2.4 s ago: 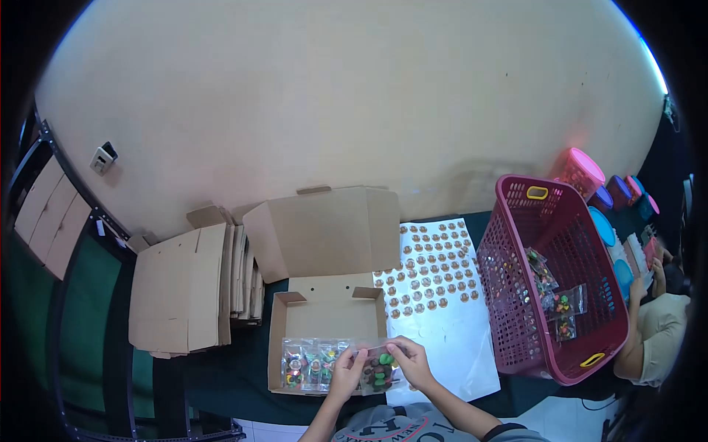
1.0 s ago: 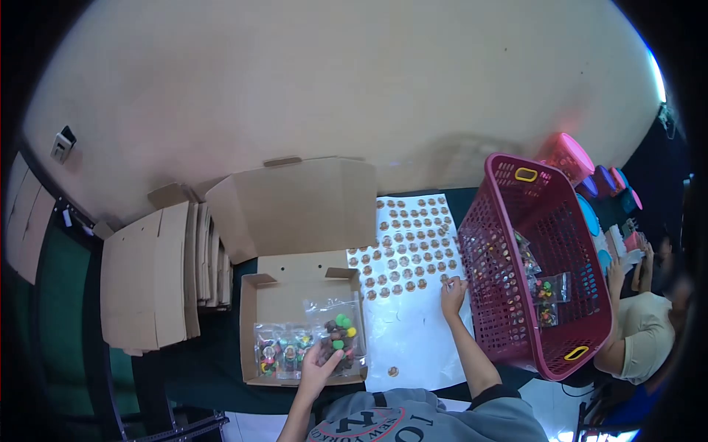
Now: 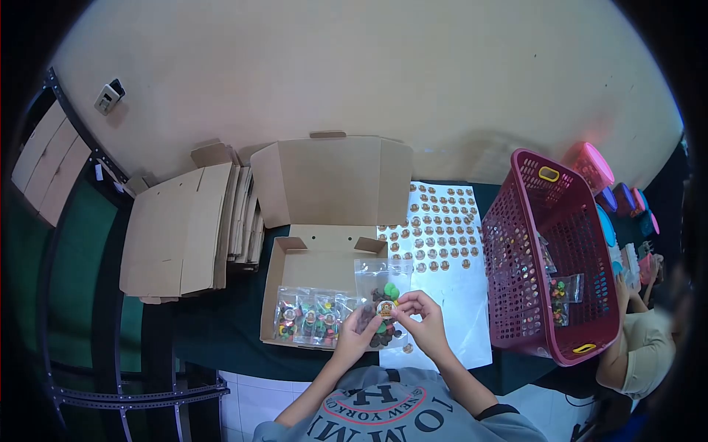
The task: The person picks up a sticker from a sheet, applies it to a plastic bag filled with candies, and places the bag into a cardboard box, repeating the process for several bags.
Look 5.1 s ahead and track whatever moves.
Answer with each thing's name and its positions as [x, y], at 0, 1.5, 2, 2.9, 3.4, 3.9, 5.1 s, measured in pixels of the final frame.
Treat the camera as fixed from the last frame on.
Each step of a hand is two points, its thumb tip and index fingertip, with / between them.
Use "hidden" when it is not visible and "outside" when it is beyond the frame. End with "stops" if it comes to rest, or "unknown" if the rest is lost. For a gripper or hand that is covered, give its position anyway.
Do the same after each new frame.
clear plastic bag of brown, green and yellow candies: [383, 302] hidden hidden [283, 319] [272, 314] [266, 310] [276, 315]
round brown sticker: [385, 308] hidden hidden [275, 324] [265, 317] [260, 316] [272, 321]

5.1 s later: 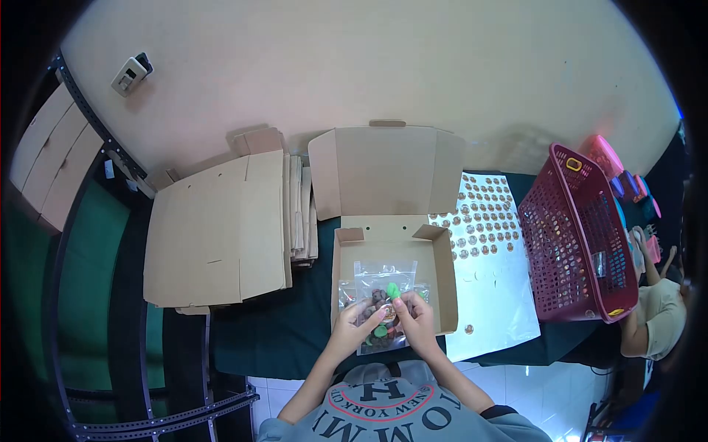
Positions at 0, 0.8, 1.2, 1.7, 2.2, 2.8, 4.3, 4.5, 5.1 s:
clear plastic bag of brown, green and yellow candies: [384, 307] [379, 307] [378, 309] [377, 309] [381, 312] [379, 312] [373, 319] stops
round brown sticker: [387, 313] [380, 312] [378, 316] [379, 316] [384, 318] [380, 317] [372, 325] stops
left hand: [382, 314]/[381, 305] [375, 307]/[374, 307] [374, 311]/[373, 309] [375, 313]/[374, 310] [380, 320]/[379, 311] [377, 315]/[378, 313] [347, 298]/[354, 294] [360, 306]/[356, 288] [372, 321]/[363, 294]
right hand: [394, 302]/[393, 305] [380, 317]/[387, 305] [385, 318]/[385, 307] [386, 316]/[387, 308] [389, 314]/[390, 310] [384, 318]/[386, 308] [375, 326]/[385, 314] stops

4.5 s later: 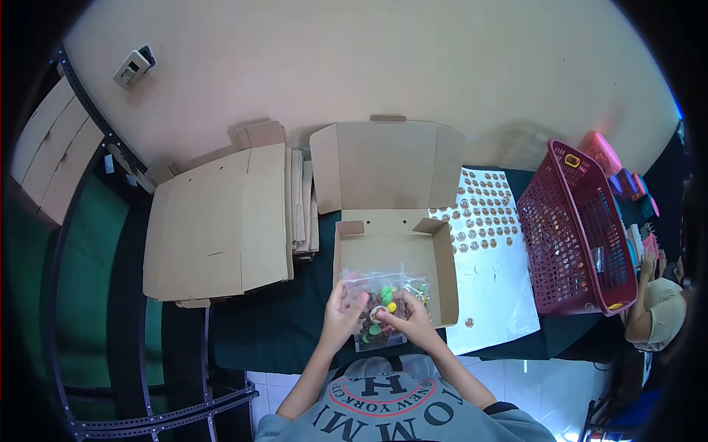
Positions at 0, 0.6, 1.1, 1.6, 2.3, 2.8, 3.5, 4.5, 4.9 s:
clear plastic bag of brown, green and yellow candies: [376, 308] [377, 308] [375, 309] [372, 310] [372, 309] [371, 308] [378, 304] [367, 311] [368, 292]
round brown sticker: [378, 314] [380, 316] [377, 316] [375, 316] [376, 315] [372, 315] hidden [360, 320] hidden
left hand: [364, 295]/[359, 278] [375, 311]/[366, 285] [373, 314]/[367, 289] [373, 318]/[374, 302] [373, 317]/[373, 300] [365, 308]/[370, 302] [361, 295]/[364, 297] [347, 279]/[351, 283] [368, 307]/[365, 292]
right hand: [381, 314]/[386, 305] [383, 314]/[385, 304] [381, 313]/[382, 303] [380, 311]/[381, 304] [380, 311]/[381, 304] [379, 313]/[380, 304] [389, 302]/[398, 272] [390, 299]/[390, 299] [387, 300]/[386, 293]

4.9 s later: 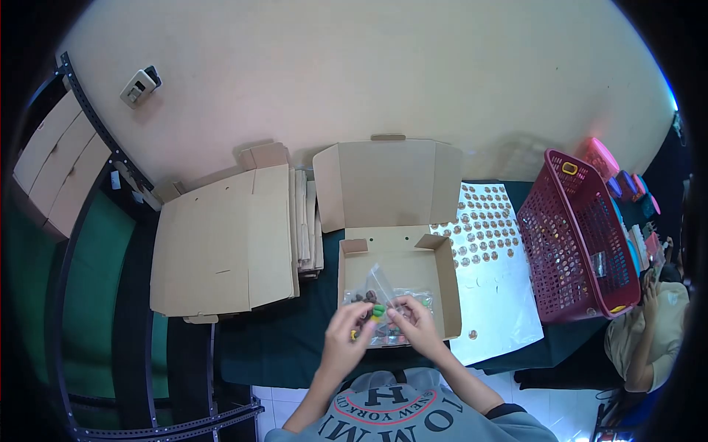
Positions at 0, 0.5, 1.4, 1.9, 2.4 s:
clear plastic bag of brown, green and yellow candies: [372, 307] [372, 309] [359, 329] [361, 309] [371, 312]
left hand: [371, 321]/[368, 307] [366, 318]/[365, 311] [343, 313]/[338, 317] [385, 331]/[348, 300] [360, 327]/[366, 315]
right hand: [390, 314]/[389, 307] [382, 324]/[390, 300] [382, 324]/[385, 316] [380, 325]/[384, 316] [391, 319]/[394, 300]

